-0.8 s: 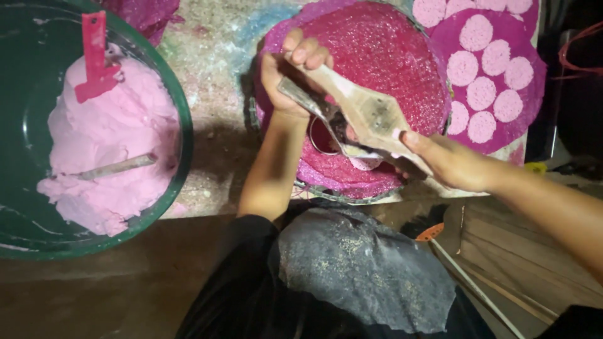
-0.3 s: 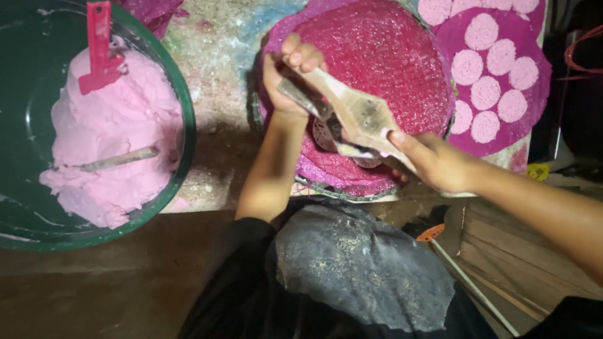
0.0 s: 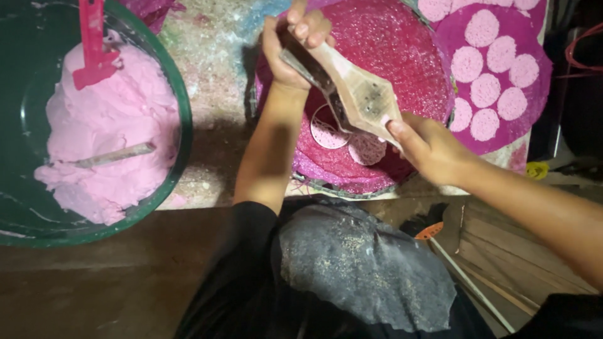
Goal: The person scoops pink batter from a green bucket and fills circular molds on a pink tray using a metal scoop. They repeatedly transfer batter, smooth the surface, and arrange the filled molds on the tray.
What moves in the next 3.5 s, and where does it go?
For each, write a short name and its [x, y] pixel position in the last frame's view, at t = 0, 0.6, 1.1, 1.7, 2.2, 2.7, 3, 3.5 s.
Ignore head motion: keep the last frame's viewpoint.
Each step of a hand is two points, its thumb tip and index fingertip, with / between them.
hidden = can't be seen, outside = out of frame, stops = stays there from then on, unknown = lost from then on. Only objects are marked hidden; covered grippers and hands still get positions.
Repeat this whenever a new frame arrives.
wooden dough press with brass cylinder: [360, 101] [365, 102] [356, 102] [438, 125] [462, 134] [463, 129] [444, 115] [345, 65]
white ring mold: [331, 126] [331, 126] [331, 126] [331, 126] [331, 127] [312, 79] [314, 84] [313, 85]
left hand: [273, 17]/[292, 25] [283, 25]/[298, 32] [268, 13]/[296, 11] [316, 142]/[334, 122] [324, 149]/[327, 97] [315, 109]/[296, 46] [312, 94]/[303, 45] outside
right hand: [394, 122]/[392, 133] [396, 121]/[393, 149] [387, 125]/[368, 109] [458, 172]/[428, 146] [480, 189]/[439, 148] [478, 182]/[438, 146] [458, 169]/[419, 143] [382, 69]/[387, 109]

